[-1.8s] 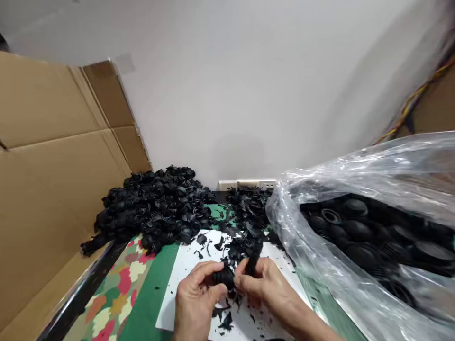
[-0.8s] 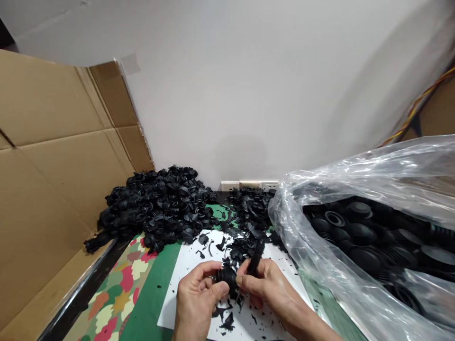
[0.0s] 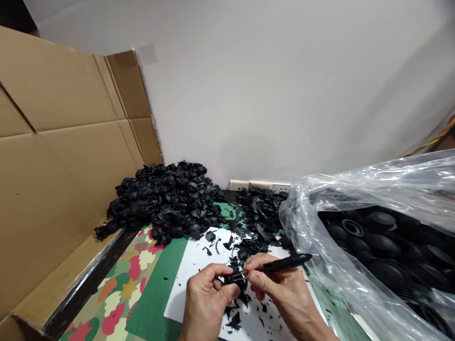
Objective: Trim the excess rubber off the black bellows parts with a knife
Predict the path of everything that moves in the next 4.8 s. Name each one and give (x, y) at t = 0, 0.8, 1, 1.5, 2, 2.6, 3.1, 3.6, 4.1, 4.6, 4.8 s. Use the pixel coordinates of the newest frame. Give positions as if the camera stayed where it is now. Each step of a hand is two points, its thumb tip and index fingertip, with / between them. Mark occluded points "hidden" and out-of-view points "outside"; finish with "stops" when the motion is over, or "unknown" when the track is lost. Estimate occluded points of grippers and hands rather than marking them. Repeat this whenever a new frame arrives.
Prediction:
black-handled knife: (277, 265) (293, 269) (288, 253) (270, 250) (253, 268) (255, 265) (254, 264) (252, 264) stops
black rubber bellows: (235, 279) (242, 293) (239, 286) (233, 277) (233, 275) (238, 275) (235, 271) (233, 276) (234, 275) stops
left hand: (237, 286)/(236, 277) (245, 298)/(240, 285) (242, 291)/(236, 277) (238, 285)/(230, 272) (237, 286)/(230, 269) (238, 271)/(233, 265) (226, 272)/(234, 280) (220, 275)/(227, 291) (220, 271)/(227, 291) (224, 278)/(234, 289) (224, 272)/(229, 286)
right hand: (247, 271)/(246, 270) (261, 260)/(259, 265) (263, 250)/(264, 254) (250, 255)/(254, 270) (237, 271)/(246, 286) (238, 267)/(245, 283) (236, 265)/(239, 275) (237, 268)/(242, 279) (236, 267)/(241, 277) stops

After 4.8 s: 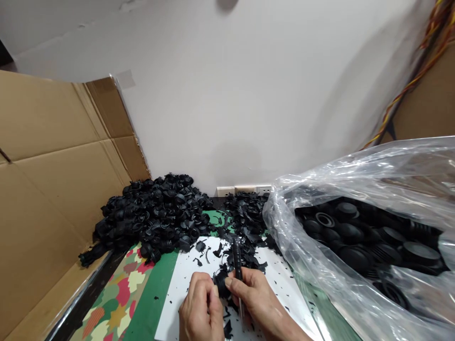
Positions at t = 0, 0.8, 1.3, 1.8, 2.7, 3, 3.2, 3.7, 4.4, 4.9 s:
black-handled knife: (238, 270) (242, 267) (243, 267) (243, 267) (242, 266) (243, 266) (243, 266) (245, 263) (238, 270) (241, 272)
black rubber bellows: (222, 283) (214, 278) (215, 277) (215, 278) (221, 284) (221, 283) (221, 282) (216, 279) (217, 279) (220, 280)
left hand: (211, 284)/(218, 298) (212, 272)/(215, 285) (211, 270)/(214, 289) (211, 270)/(213, 290) (216, 280)/(218, 294) (216, 275)/(217, 293) (211, 276)/(213, 269) (219, 283)/(216, 266) (209, 267)/(216, 264) (224, 287)/(218, 268)
right hand: (221, 276)/(229, 287) (223, 266)/(228, 284) (223, 267)/(228, 281) (224, 266)/(228, 281) (227, 271)/(231, 283) (225, 268)/(232, 284) (225, 269)/(232, 286) (227, 262)/(230, 280) (221, 277)/(222, 283) (222, 278)/(230, 288)

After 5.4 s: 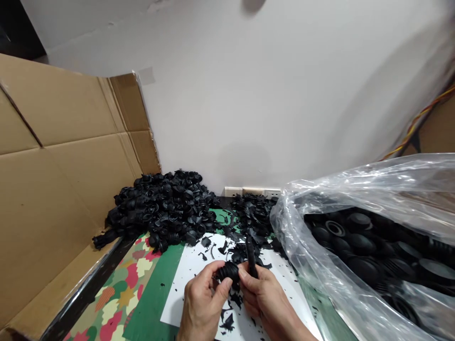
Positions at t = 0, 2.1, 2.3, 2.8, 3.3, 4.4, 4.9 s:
black-handled knife: (252, 261) hidden (260, 253) (241, 250) (263, 256) (251, 264) (267, 245)
black rubber bellows: hidden hidden (192, 239) (210, 253) (225, 290) (226, 272) (221, 268)
left hand: (226, 277)/(224, 264) (190, 245)/(195, 235) (193, 244)/(193, 239) (216, 260)/(214, 250) (235, 290)/(236, 289) (236, 275)/(228, 281) (223, 264)/(219, 274)

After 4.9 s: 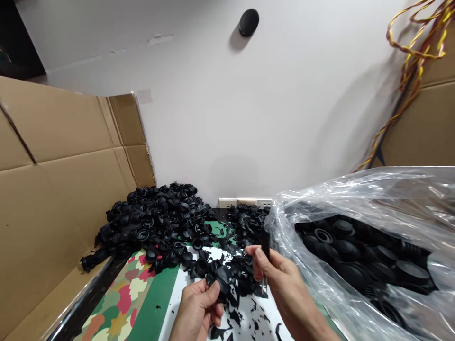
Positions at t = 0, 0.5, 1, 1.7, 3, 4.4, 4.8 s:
black-handled knife: (265, 258) (271, 278) (267, 283) (271, 256) (273, 276) (287, 264) (244, 287)
black rubber bellows: (221, 284) (220, 283) (220, 284) (231, 303) (226, 297) stops
left hand: (223, 280)/(220, 292) (224, 284)/(226, 290) (225, 283)/(225, 286) (243, 309)/(233, 317) (236, 305)/(228, 303) (229, 309)/(222, 310) (228, 310)/(227, 314)
right hand: (253, 248)/(246, 256) (241, 272)/(247, 283) (240, 279)/(238, 279) (251, 253)/(249, 261) (247, 276)/(246, 278) (262, 262)/(261, 262) (242, 289)/(236, 296)

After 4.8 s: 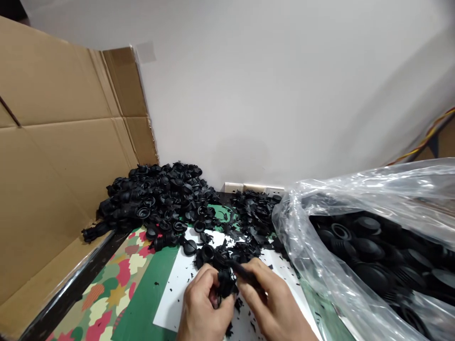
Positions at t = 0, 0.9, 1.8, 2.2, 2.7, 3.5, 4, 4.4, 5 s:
black-handled knife: (245, 275) (233, 280) (224, 288) (269, 244) (252, 279) (263, 274) (285, 259) (263, 271) (232, 284)
black rubber bellows: (225, 282) (222, 289) (225, 296) (231, 281) (232, 279) (227, 276) (226, 275) (231, 281) (224, 292)
left hand: (225, 294)/(225, 298) (224, 290)/(225, 296) (225, 290)/(234, 294) (231, 290)/(234, 293) (233, 285)/(229, 269) (234, 285)/(221, 261) (233, 283)/(221, 264) (229, 300)/(230, 271) (235, 298)/(233, 291)
right hand: (242, 277)/(236, 282) (258, 278)/(248, 280) (247, 291)/(235, 292) (266, 247)/(269, 264) (244, 281)/(244, 289) (244, 270)/(239, 272) (269, 254)/(258, 259) (252, 269)/(245, 275) (242, 284)/(234, 284)

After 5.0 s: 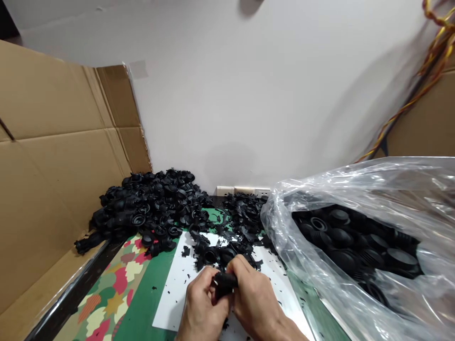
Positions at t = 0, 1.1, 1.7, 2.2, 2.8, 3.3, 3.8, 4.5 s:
black-handled knife: (227, 281) (238, 285) (265, 246) (269, 247) (261, 261) (259, 273) (274, 258) (265, 254)
black rubber bellows: (220, 289) (220, 277) (223, 279) (222, 274) (222, 273) (222, 275) (226, 275) (227, 276)
left hand: (231, 294)/(229, 288) (230, 285)/(229, 270) (226, 289)/(220, 268) (224, 277)/(216, 259) (229, 281)/(218, 260) (230, 283)/(218, 264) (233, 280)/(223, 262) (235, 288)/(223, 263)
right hand: (236, 280)/(229, 281) (240, 280)/(227, 280) (256, 244)/(257, 257) (261, 241)/(247, 249) (242, 265)/(238, 266) (237, 268)/(237, 278) (253, 252)/(251, 259) (243, 254)/(243, 256)

